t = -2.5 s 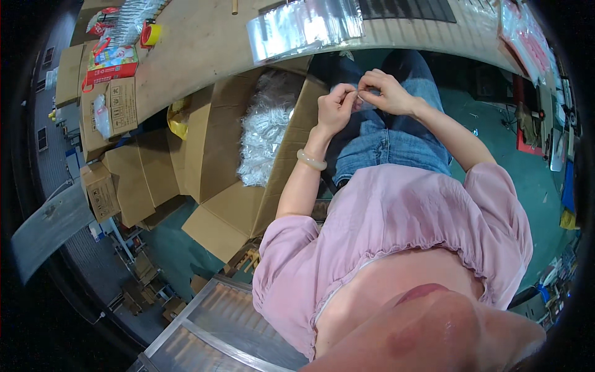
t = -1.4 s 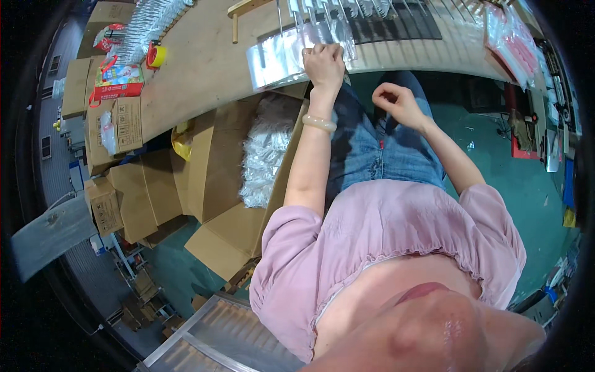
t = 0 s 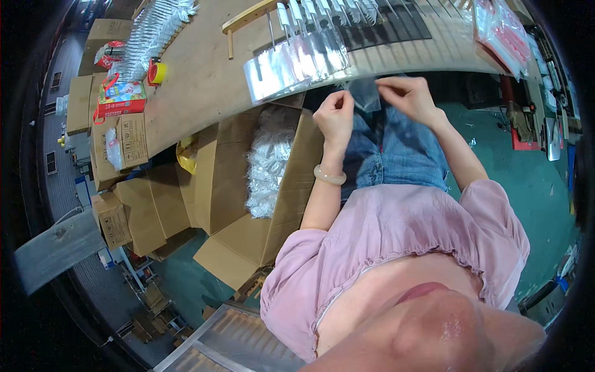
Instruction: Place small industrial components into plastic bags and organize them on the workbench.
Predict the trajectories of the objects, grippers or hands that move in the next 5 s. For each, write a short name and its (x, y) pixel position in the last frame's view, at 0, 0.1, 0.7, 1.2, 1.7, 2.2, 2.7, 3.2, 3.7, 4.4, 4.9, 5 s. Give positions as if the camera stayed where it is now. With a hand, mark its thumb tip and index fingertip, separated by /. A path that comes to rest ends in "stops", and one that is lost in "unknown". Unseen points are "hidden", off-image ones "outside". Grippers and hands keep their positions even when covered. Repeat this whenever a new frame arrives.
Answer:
clear zip bag: (364, 94) (361, 95) (359, 106) (377, 102) (386, 111) (386, 112) (379, 104) (373, 102) (372, 106) (352, 105) (350, 125) (352, 128)
bunch of silver metal parts: (361, 11) (361, 11) outside (397, 90) (388, 96) (388, 101) (376, 107) (369, 105) (368, 108) (351, 108) (347, 130) (351, 133)
left hand: (348, 92)/(347, 92) (347, 94)/(345, 95) (347, 109)/(346, 107) (364, 90)/(363, 86) (376, 98)/(375, 94) (375, 98)/(375, 93) (365, 95)/(366, 91) (357, 95)/(355, 91) (356, 96)/(355, 91) (335, 110)/(332, 100) (332, 120)/(333, 118) (337, 124)/(339, 123)
right hand: (387, 84)/(386, 62) (379, 56)/(386, 32) (352, 6)/outside (396, 90)/(389, 73) (395, 109)/(386, 97) (403, 110)/(387, 90) (385, 51)/(382, 45) (365, 8)/(363, 2) (388, 94)/(374, 89) (377, 91)/(376, 86) (371, 113)/(371, 109) (366, 114)/(365, 108)

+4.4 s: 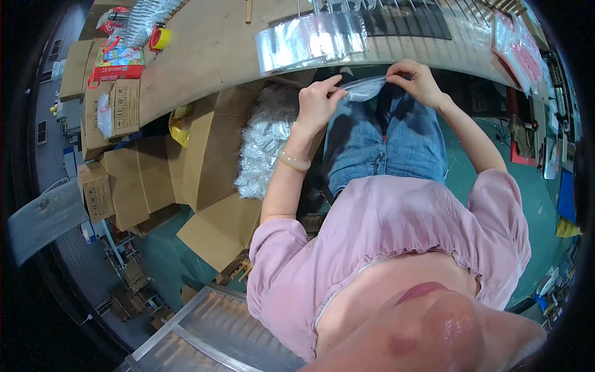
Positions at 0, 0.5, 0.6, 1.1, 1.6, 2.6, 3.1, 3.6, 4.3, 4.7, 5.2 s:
clear zip bag: (363, 88) (357, 109) (359, 113) (349, 115) (331, 114) hidden hidden hidden hidden hidden hidden
clear zip bag: hidden hidden hidden hidden hidden (386, 59) (396, 53) (419, 68) (444, 84) (433, 90) (435, 82)
bunch of silver metal parts: (363, 91) (356, 113) (359, 116) (349, 118) (331, 117) hidden hidden hidden hidden hidden hidden
left hand: (345, 92)/(343, 81) (340, 102)/(342, 99) (344, 106)/(346, 105) (334, 106)/(336, 106) (317, 103)/(318, 102) (377, 80)/(386, 72) (374, 80)/(370, 47) (403, 86)/(412, 67) (438, 103)/(444, 88) (436, 100)/(434, 91) (428, 97)/(427, 83)
right hand: (390, 79)/(389, 74) (381, 100)/(380, 96) (375, 100)/(375, 94) (361, 104)/(364, 101) (335, 105)/(338, 100) (400, 78)/(398, 85) (417, 70)/(412, 74) (418, 67)/(414, 76) (447, 91)/(443, 93) (438, 90)/(438, 99) (430, 86)/(424, 87)

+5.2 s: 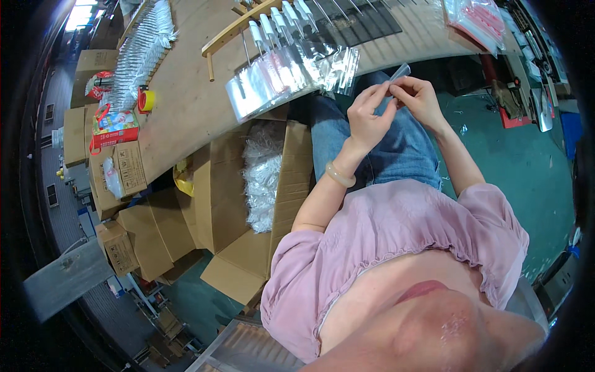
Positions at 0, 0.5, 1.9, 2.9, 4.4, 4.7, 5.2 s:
clear zip bag: (396, 82) (387, 94) (331, 125) (351, 119) (334, 122) (334, 132) (339, 144)
bunch of silver metal parts: (297, 13) (297, 13) (300, 7) (340, 119) (325, 133) (325, 141) (333, 151)
left hand: (393, 99)/(388, 86) (383, 94)/(387, 93) (326, 130)/(323, 127) (337, 112)/(337, 108) (316, 130)/(313, 125) (315, 136)/(314, 135) (332, 139)/(334, 137)
right hand: (392, 87)/(389, 89) (387, 90)/(390, 98) (294, 17)/(304, 1) (360, 119)/(341, 104) (357, 107)/(356, 103) (356, 119)/(356, 115) (341, 137)/(340, 133)

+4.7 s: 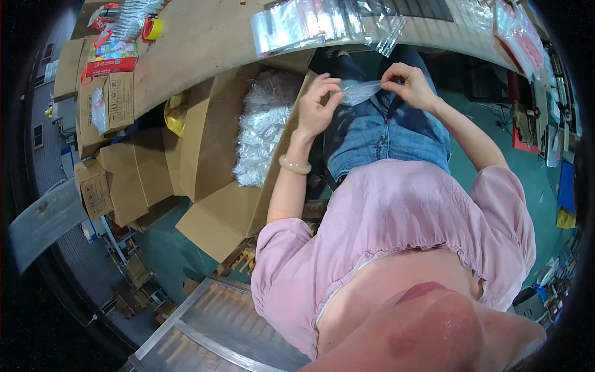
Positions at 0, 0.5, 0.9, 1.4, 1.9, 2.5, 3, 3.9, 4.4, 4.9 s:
clear zip bag: (359, 92) (360, 107) (330, 105) hidden hidden hidden hidden hidden hidden hidden
clear zip bag: (387, 33) (387, 33) (387, 33) (392, 30) (400, 59) (394, 60) (354, 61) (329, 79) (372, 78) (384, 78)
bunch of silver metal parts: (358, 95) (360, 109) (330, 111) hidden hidden hidden hidden hidden hidden hidden
bunch of silver metal parts: outside outside outside outside outside outside outside (348, 5) (377, 68) (382, 77)
left hand: (338, 91)/(337, 89) (354, 99)/(355, 98) (300, 105)/(300, 103) (379, 57)/(383, 45) (394, 72)/(393, 66) (383, 60)/(385, 63) (333, 64)/(331, 63) (322, 67)/(322, 63) (363, 60)/(364, 57) (376, 63)/(376, 59)
right hand: (385, 86)/(385, 82) (364, 99)/(363, 95) (382, 91)/(384, 90) (400, 50)/(395, 50) (396, 63)/(396, 69) (397, 58)/(396, 53) outside (350, 16)/(353, 9) (394, 69)/(375, 55) (404, 75)/(385, 61)

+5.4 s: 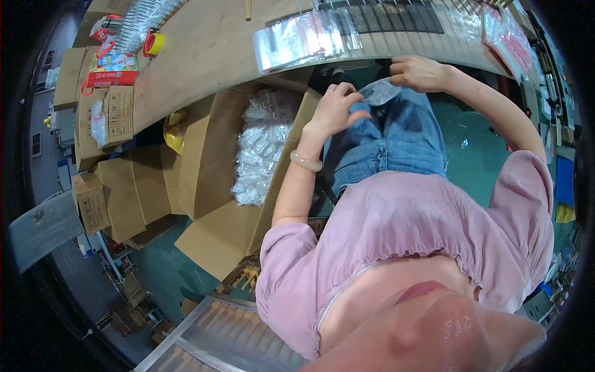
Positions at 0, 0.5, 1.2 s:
clear zip bag: (378, 91) (360, 89) (354, 124)
bunch of silver metal parts: (378, 93) (360, 91) (354, 127)
left hand: (361, 102)/(363, 95) (339, 90)/(337, 83) (348, 112)/(349, 113)
right hand: (405, 87)/(393, 83) (386, 76)/(384, 74) (356, 113)/(357, 109)

